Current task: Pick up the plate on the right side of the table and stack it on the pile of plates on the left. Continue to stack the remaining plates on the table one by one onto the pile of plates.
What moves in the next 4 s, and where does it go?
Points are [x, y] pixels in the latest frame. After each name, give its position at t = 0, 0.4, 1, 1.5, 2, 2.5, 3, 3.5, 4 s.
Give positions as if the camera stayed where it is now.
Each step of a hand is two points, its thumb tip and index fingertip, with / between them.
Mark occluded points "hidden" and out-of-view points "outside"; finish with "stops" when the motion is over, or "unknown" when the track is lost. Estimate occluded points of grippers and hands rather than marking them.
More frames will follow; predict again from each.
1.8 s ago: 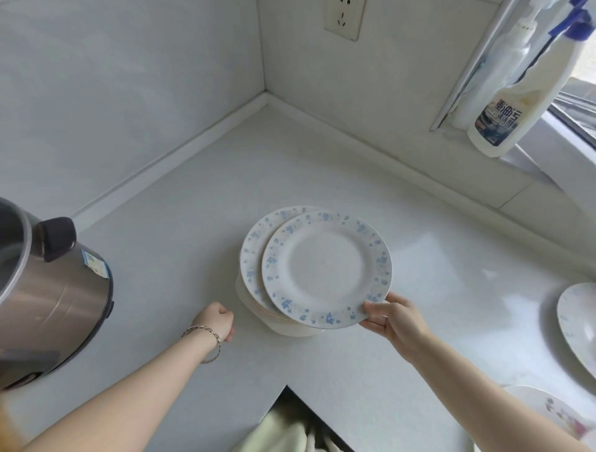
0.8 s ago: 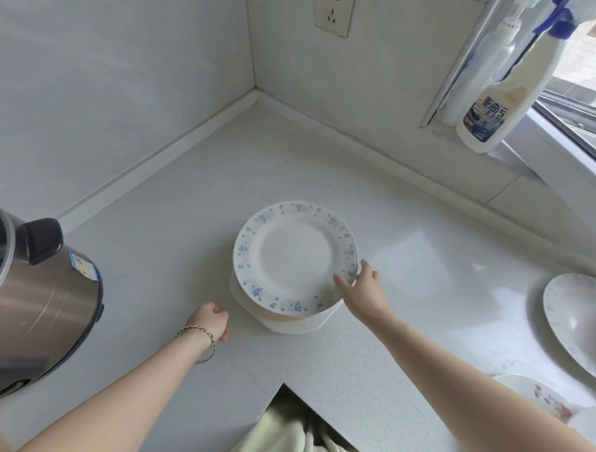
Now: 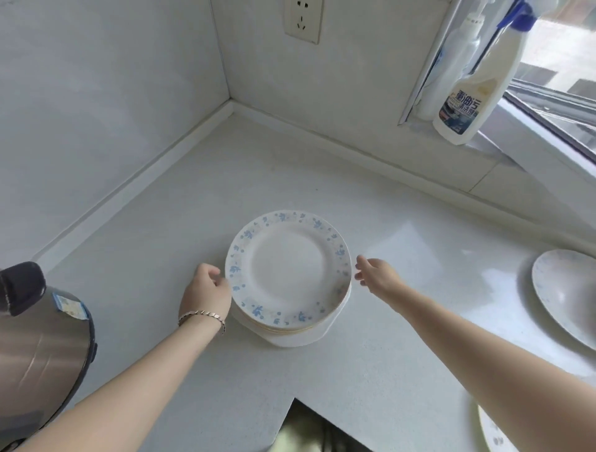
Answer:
white plate with pink flowers: hidden outside outside outside [561, 341] [313, 254] [289, 264] [283, 271] [284, 269]
left hand: [217, 279]/[217, 271] [374, 280]/[378, 289] [584, 443]/outside [591, 445]/outside [500, 353]/[517, 351] [271, 277]/[276, 266] [252, 283]/[255, 276] [251, 282]/[242, 300] [249, 275]/[233, 294]
right hand: [360, 258]/[356, 277] [476, 327]/[463, 327] outside outside outside [429, 311]/[416, 310] [409, 295]/[398, 298] [414, 305]/[403, 304] [405, 308]/[397, 309]

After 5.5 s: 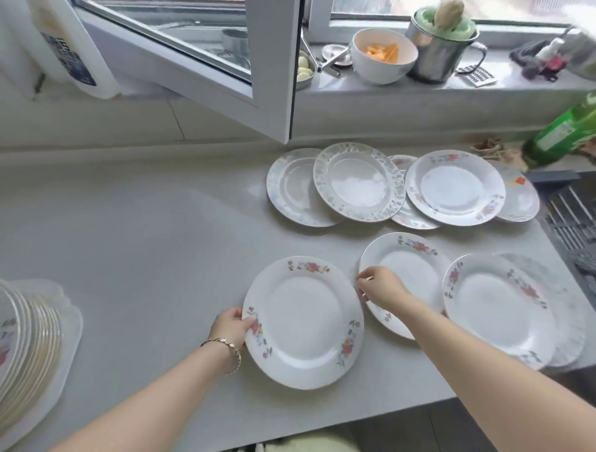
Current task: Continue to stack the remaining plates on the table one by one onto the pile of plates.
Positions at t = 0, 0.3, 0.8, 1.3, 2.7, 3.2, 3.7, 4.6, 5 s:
white plate with pink flowers: [303, 322] [263, 305] outside outside outside stops
plate with green floral rim: [359, 182] [359, 182] [359, 182] [359, 182] [359, 182] [359, 182] [359, 182] [340, 201] [255, 242]
left hand: [261, 321]/[255, 323] [203, 313]/[202, 313] outside outside outside [183, 280]/[179, 289] [333, 224]/[340, 225] [320, 216]/[316, 209] [211, 277]/[212, 266]
right hand: [364, 283]/[354, 285] [355, 275]/[342, 272] [180, 279]/[171, 281] [114, 297]/[111, 301] [156, 306]/[154, 309] [303, 292]/[294, 293] [412, 250]/[403, 252] [417, 233]/[409, 234] [349, 260]/[340, 261]

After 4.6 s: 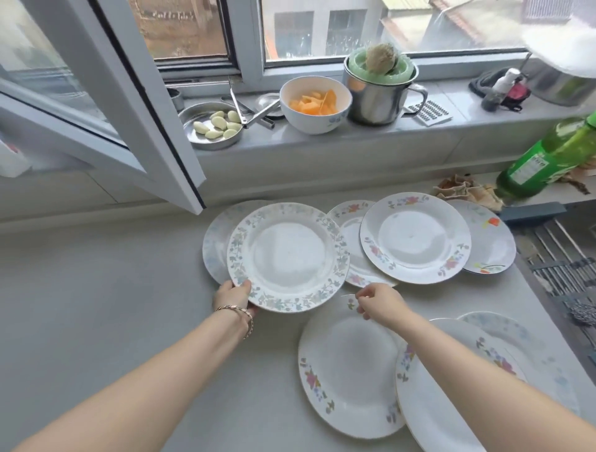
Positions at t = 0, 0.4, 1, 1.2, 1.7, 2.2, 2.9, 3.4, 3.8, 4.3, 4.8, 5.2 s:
plate with green floral rim: [288, 257] [171, 325] outside outside outside outside outside stops
white plate with pale blue pattern: [221, 240] [221, 240] [221, 240] [221, 240] [221, 240] [221, 240] [221, 240] [221, 240] [250, 248] [249, 257] [47, 354] outside
left hand: [251, 285]/[250, 275] [94, 387]/[98, 372] outside outside outside outside outside [130, 356]/[136, 361] [230, 280]/[231, 281] [228, 290]/[224, 283] outside outside
right hand: [363, 300]/[355, 301] [278, 341]/[270, 341] [22, 421]/[20, 422] [7, 419]/[2, 421] [17, 413]/[24, 413] [13, 425]/[26, 420] [62, 421]/[68, 420] [234, 351]/[228, 349] [316, 291]/[307, 291] [324, 293]/[314, 292] [209, 334]/[204, 334] [41, 409]/[40, 409]

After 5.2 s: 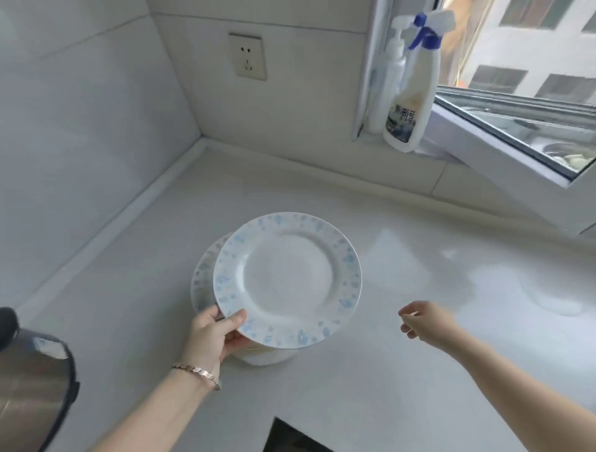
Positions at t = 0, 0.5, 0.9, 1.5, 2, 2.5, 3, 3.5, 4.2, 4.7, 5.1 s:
white plate with pale blue pattern: [288, 280] [257, 287] [254, 285] [265, 278] [230, 270] stops
white plate with pink flowers: outside outside outside outside outside outside outside outside outside [382, 293] [292, 275]
left hand: [247, 314]/[249, 304] [209, 325]/[207, 318] [205, 324]/[204, 320] [209, 304]/[191, 337] [354, 324]/[348, 334] [498, 367]/[509, 375] outside outside [493, 359]/[508, 368] [282, 353]/[289, 364] [204, 367]/[205, 372]
right hand: [406, 318]/[397, 317] [393, 316]/[384, 315] [387, 321]/[379, 319] [387, 330]/[380, 329] [440, 370]/[429, 368] outside outside outside outside [439, 273]/[436, 286] [329, 255]/[332, 264]

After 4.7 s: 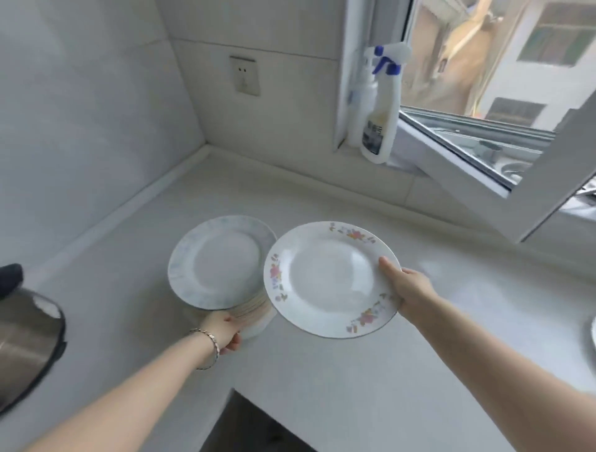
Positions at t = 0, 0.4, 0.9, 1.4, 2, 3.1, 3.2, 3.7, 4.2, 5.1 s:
white plate with pink flowers: [332, 280] [249, 259] [240, 264] [236, 263] [220, 262] stops
white plate with pink flowers: hidden hidden hidden hidden hidden outside outside [523, 407] [298, 263] [253, 266]
left hand: [237, 324]/[239, 331] [170, 332]/[168, 334] [158, 330]/[160, 331] [160, 332]/[162, 333] [186, 348]/[186, 350] [453, 372]/[461, 379] [451, 373]/[460, 381] [376, 368]/[381, 374] [209, 343]/[211, 347] [165, 344]/[164, 346]
right hand: [376, 261]/[375, 272] [286, 241]/[291, 252] [279, 246]/[279, 253] [274, 251]/[270, 260] [281, 272]/[281, 286] outside outside [591, 380]/[591, 386] [332, 252]/[334, 258] [270, 249]/[277, 263]

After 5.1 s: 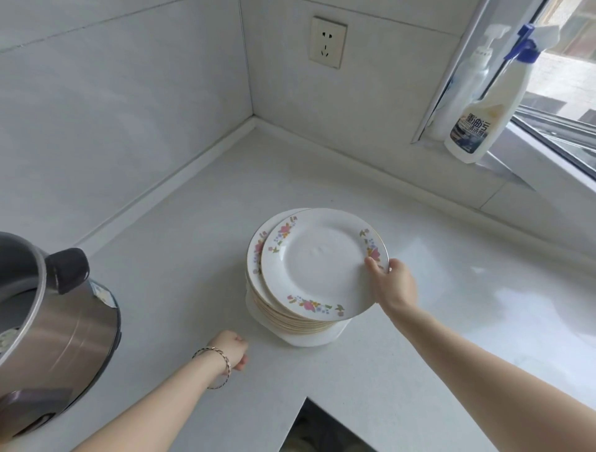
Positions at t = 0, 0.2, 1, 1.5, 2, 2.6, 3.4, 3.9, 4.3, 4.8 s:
white plate with pink flowers: [325, 265] [317, 262] [266, 252] stops
white plate with blue flowers: outside outside outside outside outside outside [457, 316] [365, 267] [346, 261] [330, 256]
left hand: [240, 345]/[244, 349] [240, 347]/[244, 351] [356, 359]/[363, 365] outside outside outside [331, 393]/[346, 406] [252, 351]/[257, 360] [245, 345]/[251, 349] [243, 347]/[249, 353]
right hand: [370, 256]/[374, 271] [364, 255]/[374, 272] [470, 355]/[463, 367] outside outside outside [557, 307]/[538, 323] [419, 252]/[416, 272] [409, 244]/[395, 260] [393, 244]/[377, 253]

